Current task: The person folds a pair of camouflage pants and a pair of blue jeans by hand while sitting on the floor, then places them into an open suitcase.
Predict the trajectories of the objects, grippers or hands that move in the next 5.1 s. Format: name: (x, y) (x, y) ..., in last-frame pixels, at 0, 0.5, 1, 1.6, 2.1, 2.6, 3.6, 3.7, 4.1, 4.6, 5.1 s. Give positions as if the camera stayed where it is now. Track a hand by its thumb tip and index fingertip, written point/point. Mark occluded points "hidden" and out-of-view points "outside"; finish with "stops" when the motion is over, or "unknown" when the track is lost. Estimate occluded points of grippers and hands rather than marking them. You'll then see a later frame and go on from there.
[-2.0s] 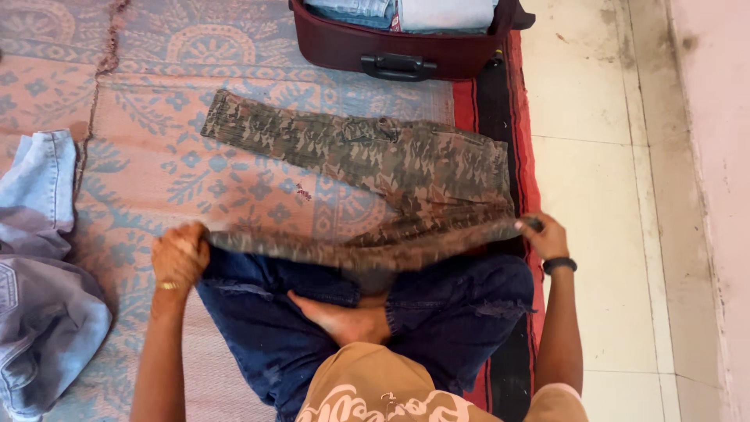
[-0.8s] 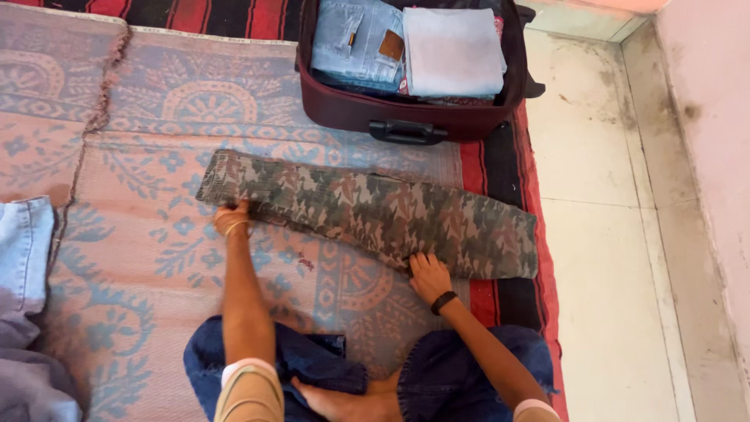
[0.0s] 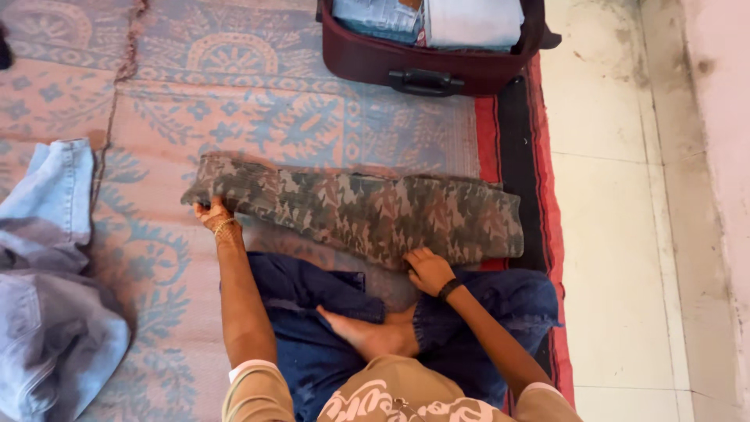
camouflage pants: (363, 213) (357, 220) (359, 220) (362, 220) (363, 219) (364, 222) (373, 226) (378, 226) (384, 227) (398, 225) (418, 228)
left hand: (216, 186)/(197, 183) (208, 204)/(190, 208) (200, 207)/(189, 214) (201, 203)/(188, 206) (212, 210)/(178, 219) (207, 212)/(198, 215) (268, 204)/(261, 199) (289, 207)/(280, 201) (303, 220)/(300, 201) (337, 230)/(337, 210) (391, 234)/(399, 211)
right hand: (410, 273)/(405, 257) (410, 276)/(397, 260) (402, 275)/(398, 261) (402, 273)/(396, 260) (407, 274)/(396, 259) (405, 264)/(399, 255) (397, 265)/(397, 252) stops

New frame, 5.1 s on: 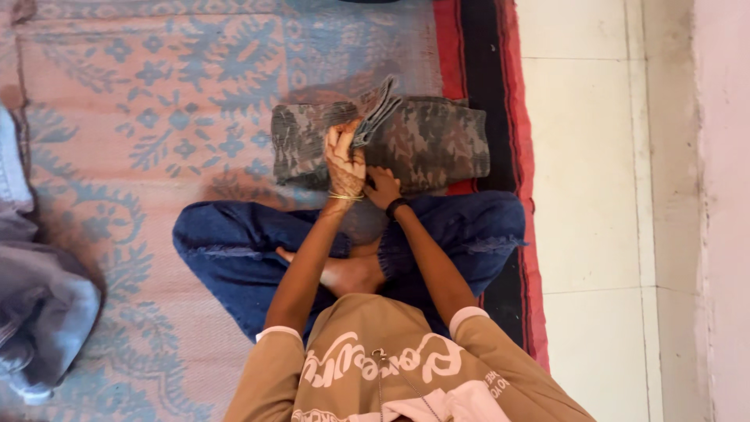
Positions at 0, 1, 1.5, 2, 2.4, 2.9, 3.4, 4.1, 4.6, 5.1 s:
left hand: (352, 152)/(357, 125) (384, 163)/(379, 130) (361, 175)/(352, 146) (355, 188)/(357, 156) (355, 184)/(354, 157) (330, 131)/(320, 115) (322, 127)/(309, 105) (362, 153)/(358, 120) (359, 151)/(353, 112) (361, 155)/(351, 110)
right hand: (363, 185)/(363, 170) (352, 188)/(360, 166) (364, 180)/(371, 182) (397, 172)/(410, 171) (368, 152)/(376, 133) (364, 164)/(374, 136) (454, 141)/(463, 133) (433, 145)/(449, 134) (450, 142)/(465, 135) (418, 146)/(427, 109)

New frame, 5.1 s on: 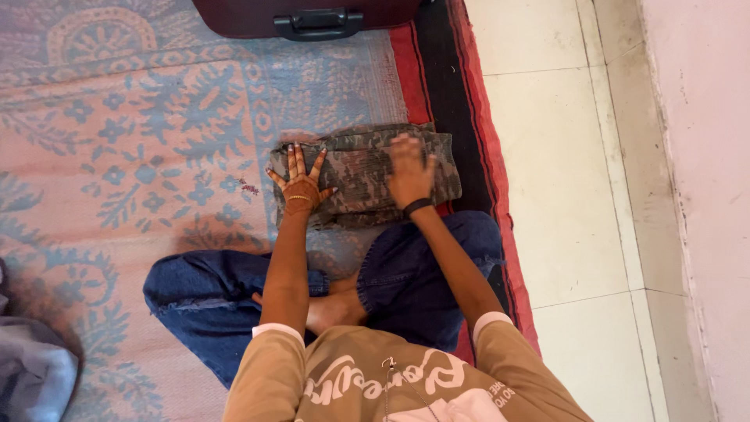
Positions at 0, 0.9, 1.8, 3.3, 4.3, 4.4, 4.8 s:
left hand: (337, 191)/(323, 149) (293, 210)/(264, 197) (331, 203)/(322, 178) (375, 243)/(370, 221) (357, 232)/(367, 205) (356, 234)/(361, 204) (350, 226)/(361, 202)
right hand: (392, 177)/(397, 141) (323, 196)/(338, 163) (326, 169)/(312, 174) (353, 196)/(355, 172) (375, 175)/(384, 148) stops

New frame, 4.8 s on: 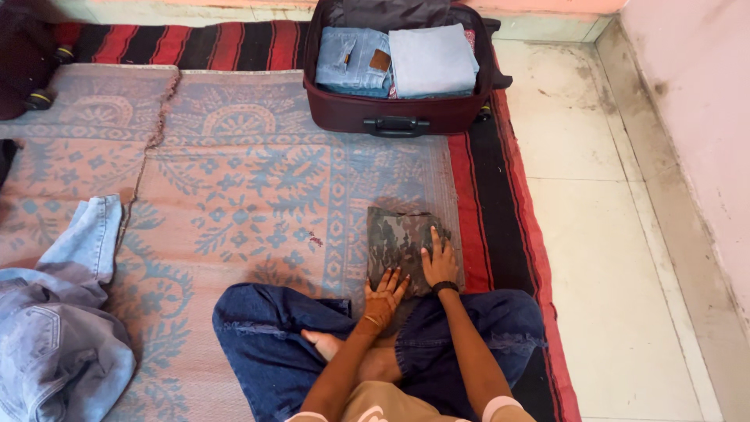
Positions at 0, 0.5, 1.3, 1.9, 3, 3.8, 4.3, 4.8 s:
left hand: (394, 295)/(407, 274) (384, 281)/(388, 269) (402, 280)/(406, 273) (417, 280)/(418, 272) (455, 300)/(457, 281) (458, 250)/(468, 224) (416, 269)/(411, 241) (412, 282)/(410, 258)
right hand: (422, 248)/(434, 226) (415, 276)/(431, 248) (435, 286)/(434, 269) (434, 276)/(435, 251) (412, 238)/(423, 214) (413, 238)/(423, 212) (413, 239)/(421, 213) (356, 256)/(354, 231)

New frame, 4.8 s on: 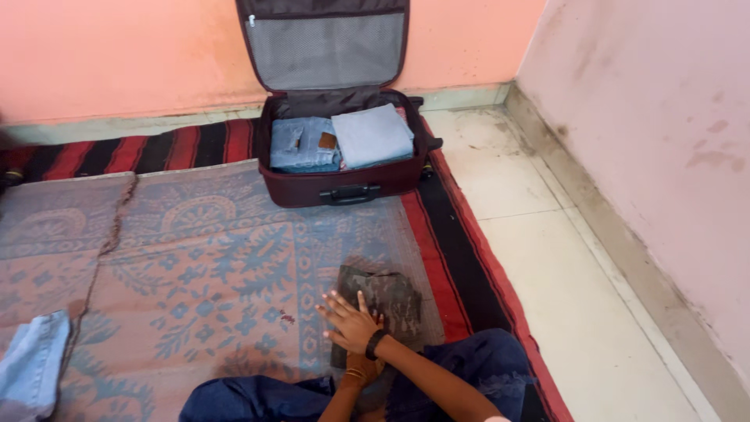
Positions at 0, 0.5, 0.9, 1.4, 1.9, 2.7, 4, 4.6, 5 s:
camouflage pants: (384, 307) (373, 308) (374, 307) (381, 316) (382, 320) (374, 322) (295, 107) (286, 124) (293, 147)
left hand: (387, 349)/(381, 324) (384, 345)/(377, 317) (385, 345)/(380, 318) (378, 288)/(370, 265) (379, 287)/(367, 266) (352, 337)/(343, 334) (316, 342)/(296, 320) (316, 340)/(295, 316) (318, 354)/(299, 330)
right hand: (325, 333)/(320, 307) (383, 286)/(393, 263) (387, 284)/(400, 263) (393, 301)/(413, 279) (394, 307)/(410, 284) (405, 331)/(409, 331) (328, 115)/(329, 114) (299, 122)/(306, 97) (315, 161)/(323, 138)

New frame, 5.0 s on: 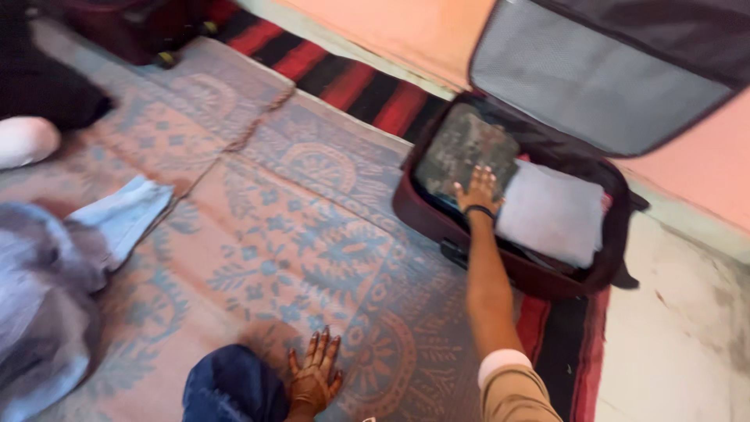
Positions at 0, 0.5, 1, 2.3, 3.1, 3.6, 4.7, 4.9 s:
faded light blue jeans: (49, 281) (49, 281) (49, 281) (331, 358) (329, 368) outside (381, 412) (375, 409)
left hand: (336, 376)/(334, 338) (352, 373)/(345, 337) (200, 359)/(174, 320) outside (219, 409)/(228, 397) outside (282, 285)/(290, 280) (273, 287)/(279, 283)
right hand: (455, 183)/(479, 164) (443, 298)/(459, 273) outside outside outside/(460, 411) outside (483, 352)/(487, 337) (485, 344)/(485, 334)

